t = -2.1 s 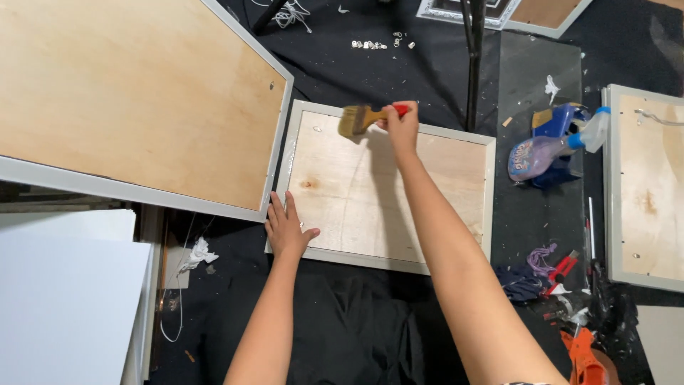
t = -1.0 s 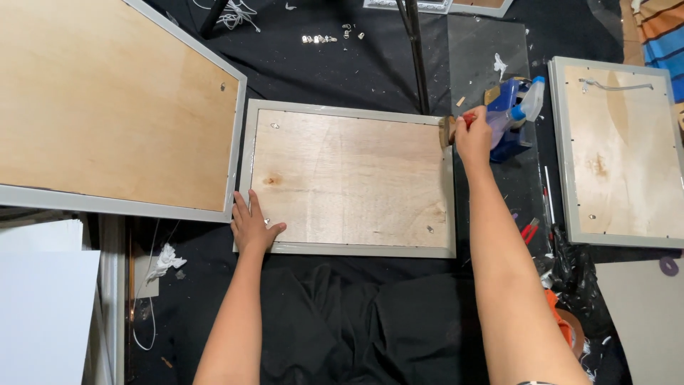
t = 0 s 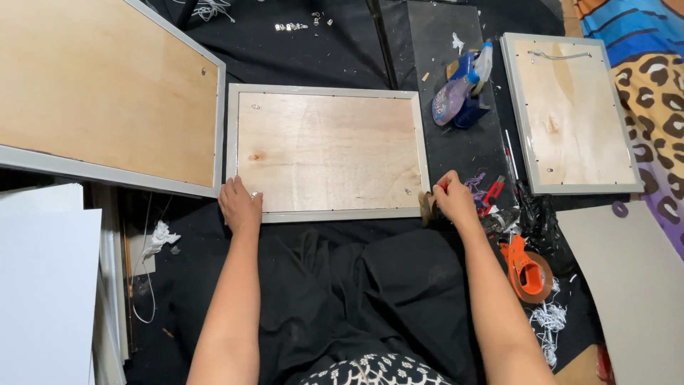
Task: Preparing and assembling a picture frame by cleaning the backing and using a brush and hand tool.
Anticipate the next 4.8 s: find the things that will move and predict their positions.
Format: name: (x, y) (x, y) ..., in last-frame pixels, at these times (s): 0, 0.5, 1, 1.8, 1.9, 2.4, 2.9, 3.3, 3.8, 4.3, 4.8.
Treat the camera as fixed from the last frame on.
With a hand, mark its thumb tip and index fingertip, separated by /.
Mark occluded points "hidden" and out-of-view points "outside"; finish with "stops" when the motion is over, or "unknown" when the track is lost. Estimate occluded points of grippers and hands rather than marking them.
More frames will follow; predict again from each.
paintbrush with red-tipped wooden handle: (430, 203) hidden hidden hidden hidden (244, 191) (245, 150) (248, 77) (237, 142) (252, 176) (271, 94)
left hand: (259, 195)/(236, 178) (244, 197)/(233, 192) (232, 194)/(228, 192) (208, 205)/(206, 199) (209, 203)/(206, 199) (201, 203)/(200, 197) (232, 189)/(227, 186) (245, 194)/(235, 189) (211, 183)/(209, 181) (208, 180)/(208, 179) (215, 182)/(215, 180)
right hand: (436, 187)/(441, 186) (367, 195)/(371, 191) (410, 186)/(415, 185) (258, 200)/(261, 198) (236, 211)/(240, 208) (252, 180)/(258, 178) (252, 130)/(256, 127) (252, 66)/(255, 63) (241, 146)/(241, 138) (255, 155)/(259, 154) (288, 82)/(292, 81)

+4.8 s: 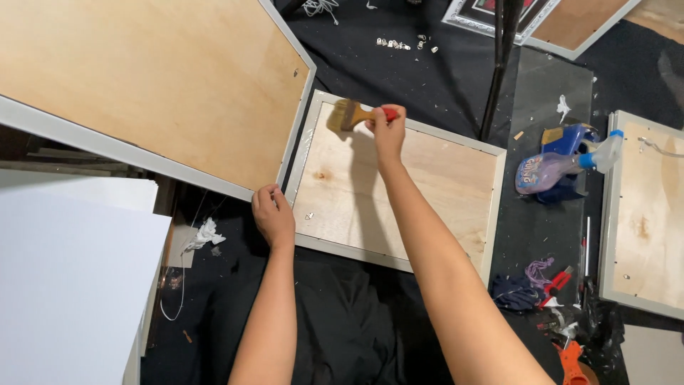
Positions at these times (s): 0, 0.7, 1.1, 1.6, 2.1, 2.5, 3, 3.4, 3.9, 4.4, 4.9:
paintbrush with red-tipped wooden handle: (358, 114) (348, 124) (341, 130) (412, 169) (365, 179) (319, 188) (397, 210) (503, 250) (313, 218) (356, 245) (511, 278)
right hand: (380, 108)/(384, 107) (491, 163)/(498, 157) (332, 133)/(340, 131) (438, 160)/(440, 159) (463, 206)/(467, 202) (313, 184)/(321, 182) (418, 203)/(420, 201) (504, 246)/(509, 246) (310, 213)/(316, 209) (370, 235)/(375, 231) (519, 268)/(523, 269)

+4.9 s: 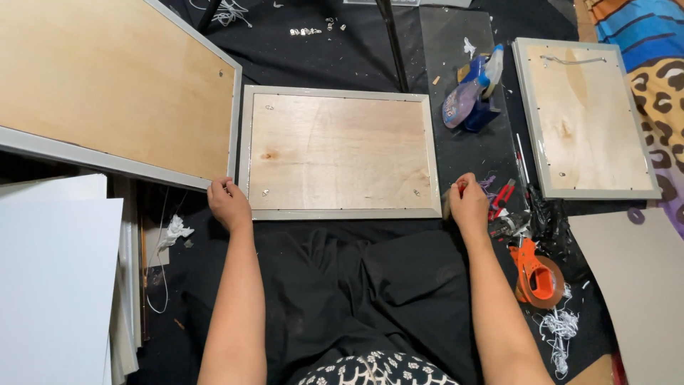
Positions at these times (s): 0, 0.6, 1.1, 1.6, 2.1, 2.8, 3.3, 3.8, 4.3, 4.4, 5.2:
paintbrush with red-tipped wooden handle: (452, 196) (457, 179) (438, 153) (434, 81) (347, 92) (262, 85) (247, 110) (256, 113) (247, 146) (246, 165) (349, 195)
left hand: (229, 184)/(229, 183) (332, 207)/(328, 196) (343, 210)/(324, 179) (344, 218)/(324, 181) (341, 217)/(324, 182) (339, 216)/(324, 180) (339, 216)/(324, 180) (340, 215)/(324, 181) (339, 213)/(324, 184) (342, 213)/(325, 186) (285, 197)/(285, 199)
right hand: (455, 185)/(459, 185) (460, 175)/(462, 174) (446, 142)/(448, 141) (439, 76)/(442, 75) (347, 96)/(349, 90) (259, 87)/(261, 83) (247, 117)/(247, 111) (255, 114)/(255, 106) (246, 159)/(242, 150) (242, 177)/(242, 171) (367, 178)/(369, 177)

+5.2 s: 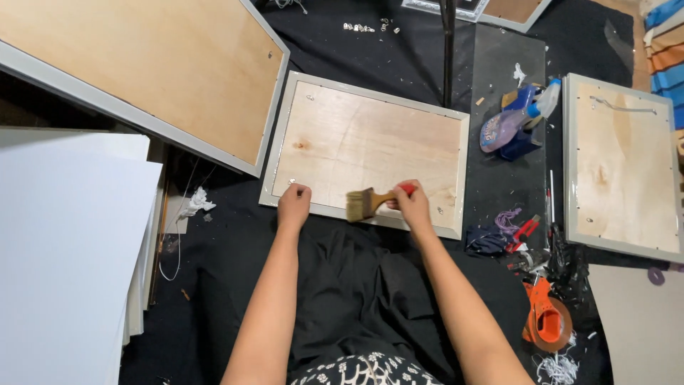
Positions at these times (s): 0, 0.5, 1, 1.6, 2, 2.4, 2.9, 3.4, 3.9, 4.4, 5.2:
paintbrush with red-tipped wooden handle: (374, 200) (425, 204) (397, 191) (398, 182) (309, 159) (456, 175) (373, 147) (337, 128) (469, 135) (317, 89) (471, 125)
left hand: (309, 190)/(309, 191) (303, 188)/(302, 188) (302, 189)/(302, 187) (304, 188)/(305, 187) (300, 186)/(301, 185) (304, 185)/(305, 185) (306, 185)/(307, 185) (304, 185)/(304, 184) (328, 193)/(303, 166) (333, 203)/(308, 168) (331, 201)/(308, 167)
right hand: (396, 187)/(397, 186) (445, 196)/(447, 194) (413, 187)/(415, 185) (398, 181)/(402, 175) (324, 150)/(327, 148) (475, 167)/(478, 166) (371, 149)/(377, 143) (355, 115)/(357, 114) (477, 122)/(482, 120) (318, 77)/(323, 75) (488, 110)/(493, 111)

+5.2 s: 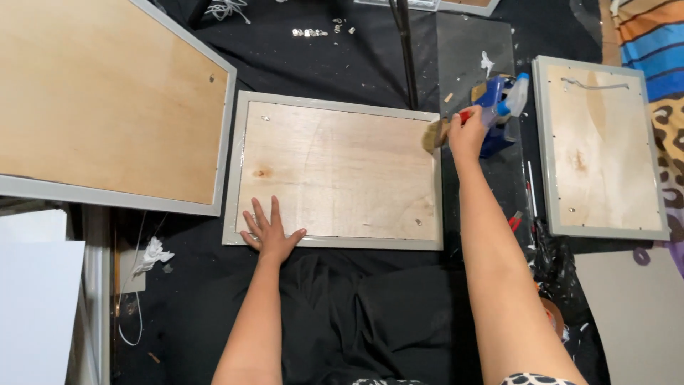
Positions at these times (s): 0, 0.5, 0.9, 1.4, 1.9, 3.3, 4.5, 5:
paintbrush with red-tipped wooden handle: (444, 128) (468, 189) (465, 190) stops
red utility knife: (514, 222) (514, 222) (514, 222) (514, 222) (503, 222) (460, 209) (440, 215) (440, 215)
purple cord bundle: (491, 225) (491, 225) (491, 225) (491, 225) (491, 225) (435, 247) hidden hidden
left hand: (304, 231)/(274, 197) (302, 232)/(273, 197) (302, 230)/(273, 199) (295, 229)/(281, 209) (301, 237)/(279, 208) (308, 234)/(290, 210) (369, 239)/(367, 200) (370, 240)/(367, 200)
right hand: (459, 113)/(464, 113) (459, 212)/(460, 201) (445, 216)/(446, 202) (439, 221)/(438, 217) (490, 228)/(512, 228) (447, 205)/(447, 206) (434, 216)/(441, 218) (433, 217)/(439, 220)

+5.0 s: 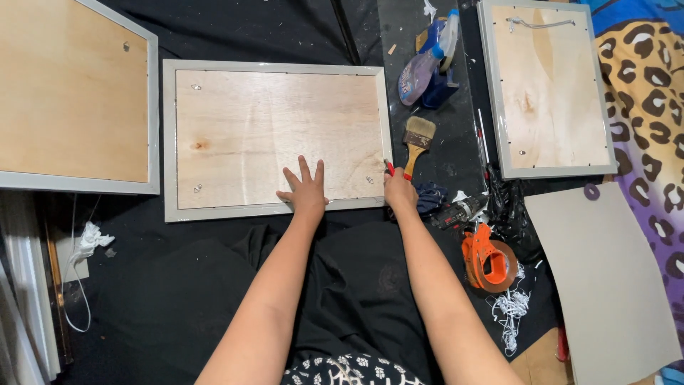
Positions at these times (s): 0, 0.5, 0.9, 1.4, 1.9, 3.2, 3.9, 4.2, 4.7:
left hand: (325, 202)/(319, 163) (325, 202)/(319, 163) (326, 202)/(320, 163) (324, 202)/(319, 163) (360, 198)/(362, 165) (378, 188)/(386, 179) (371, 189)/(384, 173) (378, 187)/(388, 181) (385, 184)/(391, 177)
right hand: (387, 174)/(395, 176) (387, 171)/(394, 174) (386, 171)/(394, 173) (394, 170)/(396, 170) (395, 166)/(391, 181) (396, 161)/(393, 176) stops

